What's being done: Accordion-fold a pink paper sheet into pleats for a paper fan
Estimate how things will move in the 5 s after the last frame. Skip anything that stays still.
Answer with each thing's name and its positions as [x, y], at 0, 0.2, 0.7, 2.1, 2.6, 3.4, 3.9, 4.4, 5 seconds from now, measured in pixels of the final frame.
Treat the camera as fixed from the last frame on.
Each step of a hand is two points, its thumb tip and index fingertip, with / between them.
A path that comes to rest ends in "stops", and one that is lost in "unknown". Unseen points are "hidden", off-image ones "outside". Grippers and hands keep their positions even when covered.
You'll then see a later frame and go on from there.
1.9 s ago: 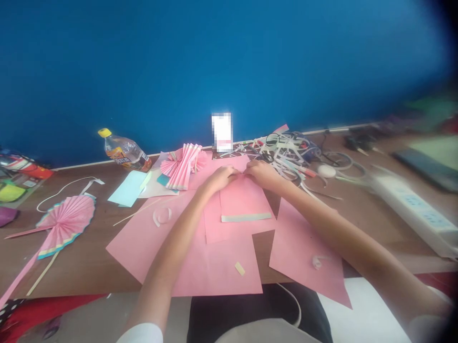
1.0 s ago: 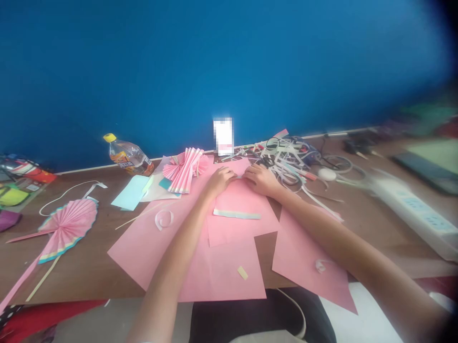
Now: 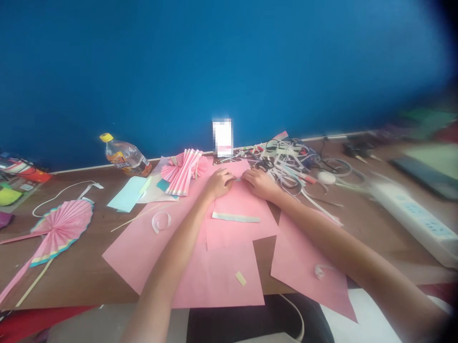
pink paper sheet with blue and yellow trim: [237, 200] [237, 200] [237, 201] [237, 201] [236, 201] [238, 201] [235, 202] [239, 187] [239, 168]
left hand: [231, 180]/[237, 180] [231, 180]/[237, 179] [235, 181]/[235, 181] [233, 180]/[232, 183] [225, 180]/[225, 182] [221, 181]/[222, 179] [222, 180]/[223, 179] [225, 172]/[229, 172] [229, 161]/[236, 161]
right hand: [248, 180]/[240, 180] [249, 181]/[238, 180] [248, 181]/[238, 182] [246, 184]/[241, 184] [251, 186]/[246, 188] [254, 177]/[252, 179] [251, 178]/[249, 180] [255, 171]/[251, 174] [255, 170]/[247, 165]

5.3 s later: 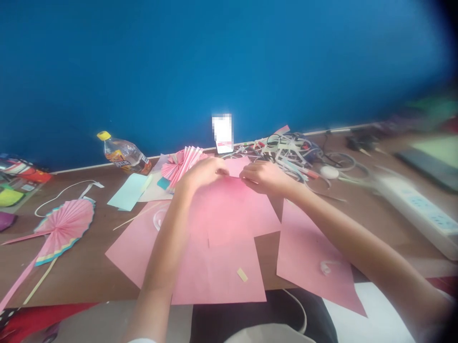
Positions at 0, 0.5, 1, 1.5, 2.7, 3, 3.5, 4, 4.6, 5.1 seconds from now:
pink paper sheet with blue and yellow trim: [235, 179] [240, 199] stops
left hand: [223, 174]/[229, 178] [228, 197]/[233, 197] [232, 196]/[231, 195] [230, 196]/[233, 193] [228, 198]/[233, 194] [239, 194]/[234, 193] [244, 190]/[233, 193] [240, 193]/[236, 190] [228, 196]/[229, 189] [221, 199]/[219, 190]
right hand: [247, 177]/[246, 182] [255, 195]/[253, 198] [253, 189]/[257, 194] [254, 192]/[257, 193] [257, 186]/[249, 189] [258, 187]/[251, 191] [251, 185]/[252, 188] [249, 185]/[252, 189] [250, 190]/[253, 189] [263, 188]/[259, 189]

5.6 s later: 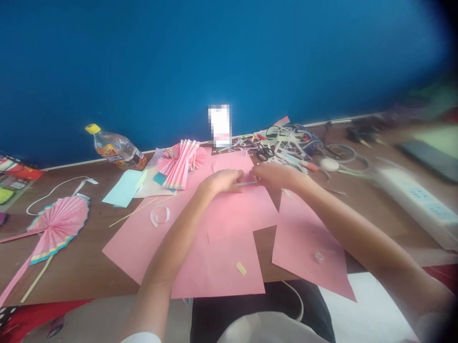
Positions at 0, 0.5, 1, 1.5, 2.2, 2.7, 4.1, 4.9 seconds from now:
pink paper sheet with blue and yellow trim: [241, 188] [242, 178] [243, 174] [244, 172] [243, 180] [250, 170] [245, 186] [243, 188]
left hand: [240, 190]/[239, 183] [238, 174]/[237, 179] [245, 168]/[240, 175] [249, 164]/[245, 173] [251, 164]/[243, 175] [237, 172]/[236, 177] [235, 172]/[235, 174] [237, 172]/[239, 172]
right hand: [259, 180]/[257, 183] [255, 169]/[254, 173] [256, 161]/[255, 169] [253, 161]/[255, 167] [255, 162]/[254, 168] [262, 153]/[264, 159] [251, 166]/[248, 168] [250, 171]/[246, 172]

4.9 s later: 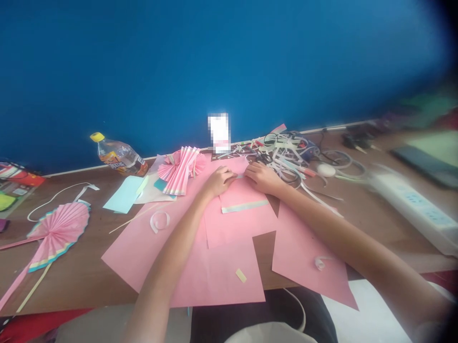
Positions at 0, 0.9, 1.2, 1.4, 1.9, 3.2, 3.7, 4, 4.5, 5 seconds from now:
pink paper sheet with blue and yellow trim: [242, 193] [242, 193] [242, 194] [242, 194] [243, 194] [241, 194] [241, 193] [241, 192] [242, 180] [238, 165]
left hand: [236, 178]/[238, 178] [234, 178]/[237, 180] [233, 178]/[235, 181] [232, 179]/[235, 179] [238, 175]/[230, 179] [225, 180]/[210, 183] [223, 180]/[214, 180] [237, 175]/[237, 178] [239, 172]/[240, 170] [228, 166]/[232, 165]
right hand: [249, 177]/[245, 178] [249, 178]/[240, 178] [250, 178]/[242, 179] [250, 179]/[242, 179] [251, 178]/[245, 179] [251, 177]/[247, 179] [250, 177]/[245, 177] [249, 176]/[246, 176] [254, 168]/[246, 168] [252, 167]/[243, 167]

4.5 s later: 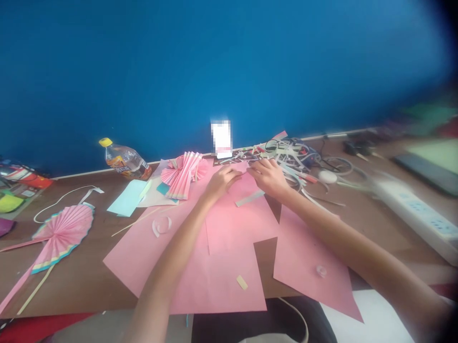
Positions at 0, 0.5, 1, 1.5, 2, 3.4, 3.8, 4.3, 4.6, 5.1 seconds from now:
pink paper sheet with blue and yellow trim: [244, 186] [240, 171] [240, 196] [241, 198] [240, 197] [240, 192] stops
left hand: [241, 178]/[242, 175] [230, 171]/[234, 170] [232, 190]/[237, 193] [233, 195]/[235, 195] [230, 194]/[233, 195] [238, 190]/[233, 188] [238, 190]/[233, 187] [239, 190]/[233, 186] [237, 190]/[232, 187] [232, 190]/[228, 188]
right hand: [256, 173]/[248, 174] [254, 173]/[245, 173] [253, 190]/[250, 193] [253, 190]/[250, 192] [252, 189]/[251, 192] [249, 190]/[247, 191] [252, 189]/[246, 188] [253, 192]/[238, 191] [252, 193]/[241, 193] [256, 194]/[253, 198]

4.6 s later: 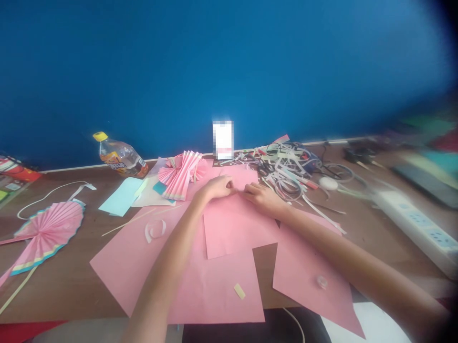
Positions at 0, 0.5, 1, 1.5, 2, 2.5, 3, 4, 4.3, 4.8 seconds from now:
left hand: [237, 192]/[231, 189] [231, 192]/[227, 190] [232, 193]/[229, 188] [236, 190]/[235, 192] [241, 178]/[233, 187] [232, 186]/[233, 186] [227, 184]/[236, 184] [233, 186]/[234, 187] stops
right hand: [252, 196]/[241, 195] [256, 197]/[252, 201] [252, 194]/[250, 194] [253, 189]/[253, 192] [250, 179]/[254, 184] [247, 184]/[247, 186] [250, 182]/[242, 184] [247, 186]/[245, 187] stops

